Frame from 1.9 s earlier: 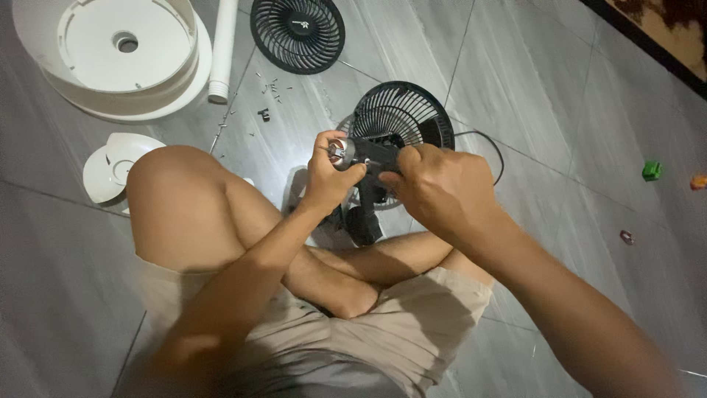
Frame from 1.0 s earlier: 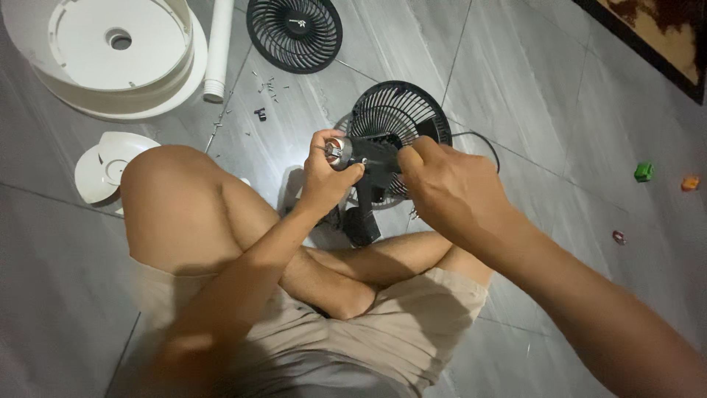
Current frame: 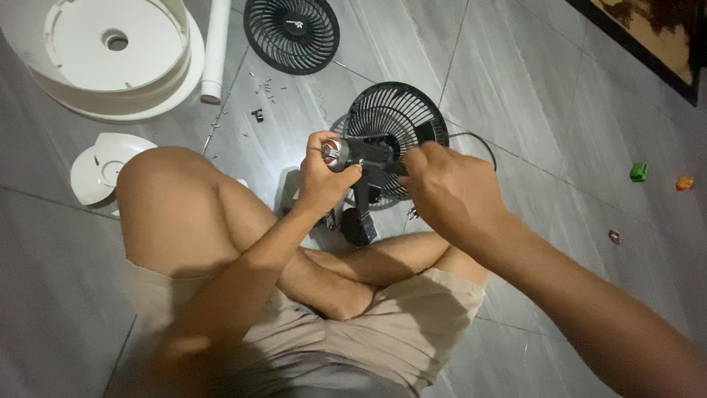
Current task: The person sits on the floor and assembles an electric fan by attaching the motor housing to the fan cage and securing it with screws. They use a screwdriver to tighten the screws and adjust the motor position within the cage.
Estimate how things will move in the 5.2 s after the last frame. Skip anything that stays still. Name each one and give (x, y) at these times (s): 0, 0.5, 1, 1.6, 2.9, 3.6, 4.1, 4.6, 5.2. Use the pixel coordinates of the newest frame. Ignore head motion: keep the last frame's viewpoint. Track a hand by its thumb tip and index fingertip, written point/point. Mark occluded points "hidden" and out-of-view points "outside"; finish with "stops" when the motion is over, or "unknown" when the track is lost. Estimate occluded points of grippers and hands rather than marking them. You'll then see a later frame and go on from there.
black-handled screwdriver: (395, 169) (390, 172) (386, 175) (388, 172) (398, 177) (405, 181) stops
right hand: (404, 179)/(422, 172) (410, 185)/(414, 179) (405, 190)/(406, 178) (409, 194)/(389, 170) (404, 188)/(408, 182) (404, 189)/(407, 169) (407, 185)/(410, 180) (407, 189)/(413, 186) (408, 190)/(416, 185)

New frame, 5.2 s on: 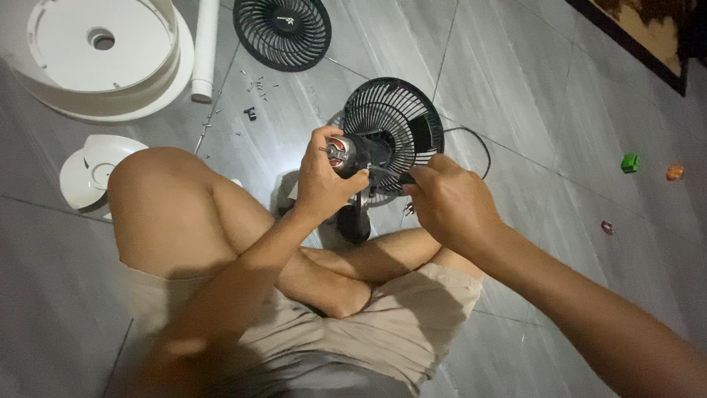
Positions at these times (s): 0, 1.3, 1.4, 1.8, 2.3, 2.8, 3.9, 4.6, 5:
black fan motor housing with bracket arms: (355, 155) (350, 146) (351, 146) (369, 151) (394, 163) (413, 178) (409, 180) stops
black-handled screwdriver: (404, 177) (480, 205) (463, 200) (410, 201) (400, 212) hidden hidden hidden hidden
left hand: (364, 172)/(338, 132) (355, 160)/(328, 124) (353, 161)/(327, 123) (370, 163)/(349, 124) (394, 176)/(378, 134) (421, 186)/(412, 140) (430, 186)/(421, 149) (428, 192)/(422, 154) (427, 188)/(419, 156)
right hand: (408, 189)/(417, 184) (480, 184)/(478, 183) (464, 188)/(461, 191) (410, 203)/(414, 207) (400, 207)/(411, 207) (389, 209)/(444, 176) (424, 199)/(413, 176) (427, 199)/(417, 197) (426, 201)/(424, 191)

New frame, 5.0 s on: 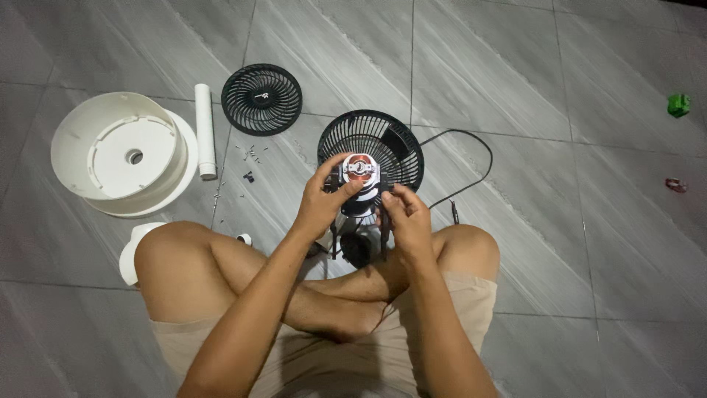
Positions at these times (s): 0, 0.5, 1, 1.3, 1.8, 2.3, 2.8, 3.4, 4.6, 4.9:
black fan motor housing with bracket arms: (359, 185) (359, 186) (356, 188) (354, 193) (350, 190) (347, 193) (342, 193) (327, 197) stops
black-handled screwdriver: hidden hidden hidden hidden hidden hidden (399, 212) (391, 224) (316, 207) (318, 207)
left hand: (359, 182)/(353, 158) (362, 184)/(352, 159) (356, 184)/(348, 159) (357, 198)/(338, 175) (338, 199)/(329, 181) (332, 206)/(329, 185) (329, 206)/(325, 186) (311, 204)/(307, 184) (328, 204)/(313, 182) (326, 205)/(312, 182)
right hand: (384, 194)/(384, 187) (383, 198)/(388, 177) (375, 202)/(382, 176) (353, 213)/(366, 182) (355, 196)/(382, 166) (347, 203)/(373, 176) (338, 203)/(368, 172) (403, 218)/(410, 216) (339, 217)/(331, 205) (344, 217)/(334, 207)

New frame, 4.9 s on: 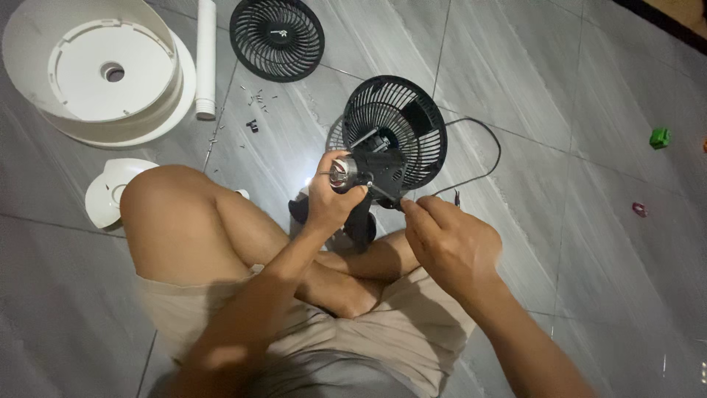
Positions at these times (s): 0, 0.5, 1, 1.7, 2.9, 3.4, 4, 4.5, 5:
black-handled screwdriver: (397, 202) (394, 202) (403, 211) (402, 212) (416, 218) stops
left hand: (363, 186)/(350, 156) (364, 187)/(351, 156) (367, 191)/(348, 153) (368, 190)/(347, 150) (375, 195)/(353, 151) stops
right hand: (411, 216)/(405, 203) (414, 216)/(401, 203) (401, 220)/(415, 210) (405, 221)/(421, 226) (415, 220)/(426, 210) (413, 226)/(420, 217) (419, 230)/(421, 217) (411, 229)/(414, 214) (412, 222)/(412, 209)

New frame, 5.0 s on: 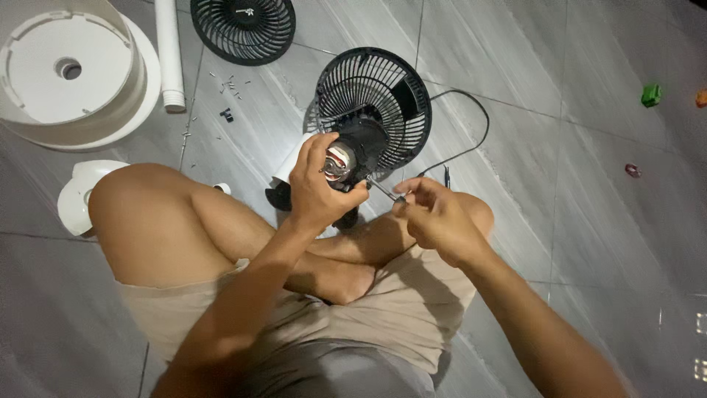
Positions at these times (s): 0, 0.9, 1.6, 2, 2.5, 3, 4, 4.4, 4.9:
black fan motor housing with bracket arms: (355, 153) (353, 167) (371, 163) (368, 168) (368, 177) (366, 178) (372, 176) (371, 177) (366, 184)
black-handled screwdriver: (398, 199) (385, 182) (414, 169) (412, 170) (417, 172) (412, 173) (419, 175) (418, 177) (410, 178)
left hand: (362, 182)/(335, 135) (364, 168)/(338, 131) (355, 161)/(352, 133) (369, 168)/(354, 132) (376, 185)/(363, 139) (374, 187)/(364, 137) (347, 170)/(350, 148) (349, 170)/(351, 150) (341, 162)/(346, 152)
right hand: (399, 204)/(399, 191) (361, 194)/(376, 166) (402, 171)/(397, 165) (400, 176)/(393, 175) (403, 176)/(395, 160) (392, 178)/(392, 160) (404, 181)/(403, 160) (402, 182)/(402, 161) (395, 188)/(400, 162)

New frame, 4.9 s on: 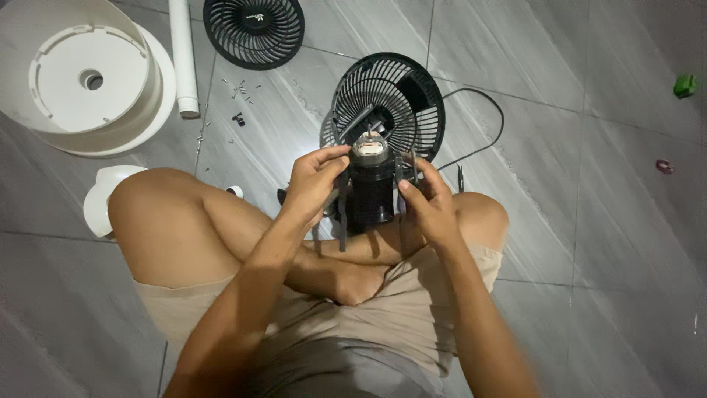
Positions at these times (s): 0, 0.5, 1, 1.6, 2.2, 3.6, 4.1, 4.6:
black fan motor housing with bracket arms: (371, 180) (376, 180) (373, 184) (383, 190) (384, 169) (394, 120) (384, 120) (374, 124)
black-handled screwdriver: (415, 174) (420, 174) (411, 211) (417, 189) (412, 181) hidden hidden hidden
black fan cage with white neck: (388, 112) (388, 112) (388, 112) (388, 112) (388, 112) (370, 130) (370, 132) (369, 136)
left hand: (346, 160)/(351, 149) (352, 163)/(354, 150) (349, 164)/(356, 150) (360, 170)/(362, 167) (373, 137)/(376, 138) (322, 118)/(325, 86) (319, 120)/(318, 87) (315, 122)/(315, 92)
right hand: (401, 184)/(405, 157) (404, 181)/(405, 164) (402, 187)/(394, 181) (401, 194)/(405, 170) (385, 195)/(390, 162) (381, 145)/(415, 103) (376, 144)/(406, 102) (381, 148)/(398, 102)

